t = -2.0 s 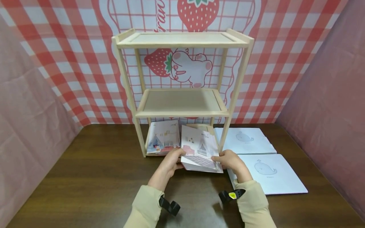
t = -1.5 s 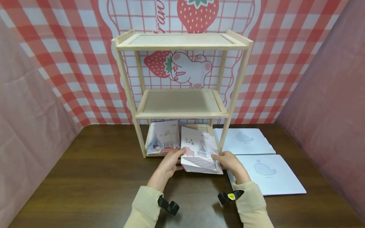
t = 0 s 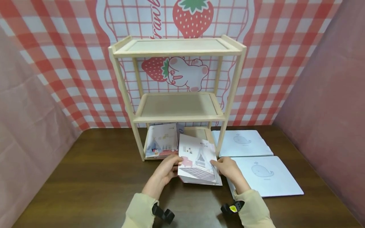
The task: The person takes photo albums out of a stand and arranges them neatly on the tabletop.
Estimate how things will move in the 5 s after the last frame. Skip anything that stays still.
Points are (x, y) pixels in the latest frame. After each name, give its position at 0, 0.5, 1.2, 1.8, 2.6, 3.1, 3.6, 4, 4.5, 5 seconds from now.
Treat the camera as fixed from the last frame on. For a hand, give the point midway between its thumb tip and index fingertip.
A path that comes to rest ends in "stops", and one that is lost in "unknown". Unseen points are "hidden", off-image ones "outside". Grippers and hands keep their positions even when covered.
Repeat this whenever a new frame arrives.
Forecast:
pink armchair-cover photo albums: (198, 160) (199, 165) (201, 174) (203, 182) (202, 182) (203, 183) stops
left hand: (187, 158) (186, 161) (189, 167) (190, 174) (191, 175) (193, 177) (193, 178) (183, 170) (169, 154) (164, 149)
right hand: (216, 164) (218, 166) (219, 171) (219, 172) (216, 177) (215, 179) (217, 177) (217, 174) (215, 168) (208, 151)

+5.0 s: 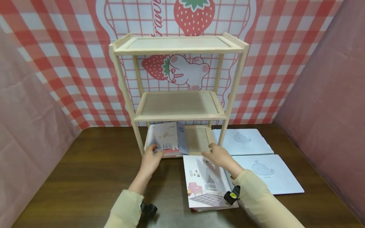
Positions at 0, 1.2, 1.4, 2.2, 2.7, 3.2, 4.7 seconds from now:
blue winter-cover photo albums: (167, 139) (168, 138) (169, 138) (173, 140) (175, 142) (175, 145) (170, 152)
left hand: (164, 148) (165, 143) (164, 142) (163, 144) (163, 148) (165, 151) (157, 156)
right hand: (209, 149) (187, 144) (189, 142) (198, 141) (199, 145) (202, 151) (193, 163)

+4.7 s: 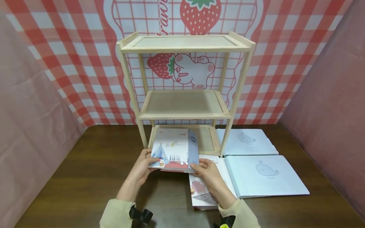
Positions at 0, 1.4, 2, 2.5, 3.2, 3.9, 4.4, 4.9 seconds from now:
blue winter-cover photo albums: (174, 150) (170, 162) (170, 163) (167, 168) (161, 173) (164, 178) (167, 179) hidden
left hand: (161, 155) (158, 155) (158, 154) (155, 157) (148, 161) (153, 166) (159, 169) unknown
right hand: (197, 162) (193, 167) (194, 162) (190, 164) (184, 167) (183, 174) (184, 176) unknown

